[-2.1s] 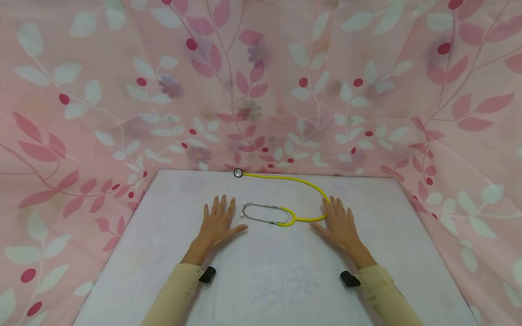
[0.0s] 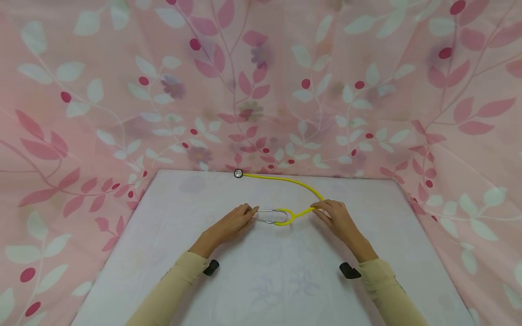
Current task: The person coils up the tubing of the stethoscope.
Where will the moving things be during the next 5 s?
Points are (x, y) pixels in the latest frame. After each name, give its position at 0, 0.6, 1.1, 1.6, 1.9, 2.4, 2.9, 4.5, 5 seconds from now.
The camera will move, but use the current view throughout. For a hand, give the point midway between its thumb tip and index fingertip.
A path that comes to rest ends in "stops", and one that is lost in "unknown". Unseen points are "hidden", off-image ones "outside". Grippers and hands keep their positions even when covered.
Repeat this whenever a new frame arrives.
yellow stethoscope: (288, 212) (289, 217) (287, 217) (285, 208) (280, 200) (277, 202) (275, 211) (278, 199) (273, 196)
left hand: (254, 216) (267, 220) (272, 216) (269, 209) (264, 203) (260, 205) (263, 214) (265, 206) (260, 201)
right hand: (312, 212) (286, 204) (276, 206) (273, 210) (269, 220) (267, 229) (272, 211) unknown

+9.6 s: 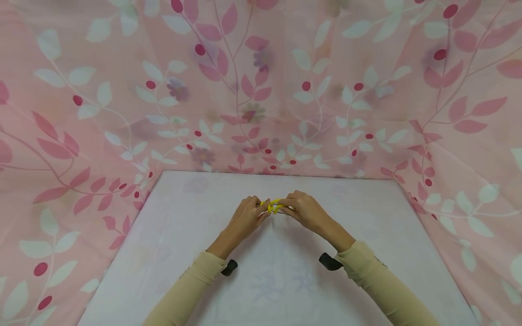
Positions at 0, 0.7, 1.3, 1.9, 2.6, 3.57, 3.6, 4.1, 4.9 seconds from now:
left hand: (268, 209) (275, 217) (276, 216) (272, 202) (264, 198) (263, 204) (264, 204) (268, 206) (271, 209)
right hand: (277, 210) (279, 203) (281, 204) (281, 209) (274, 225) (273, 231) (273, 230) (275, 218) (281, 218)

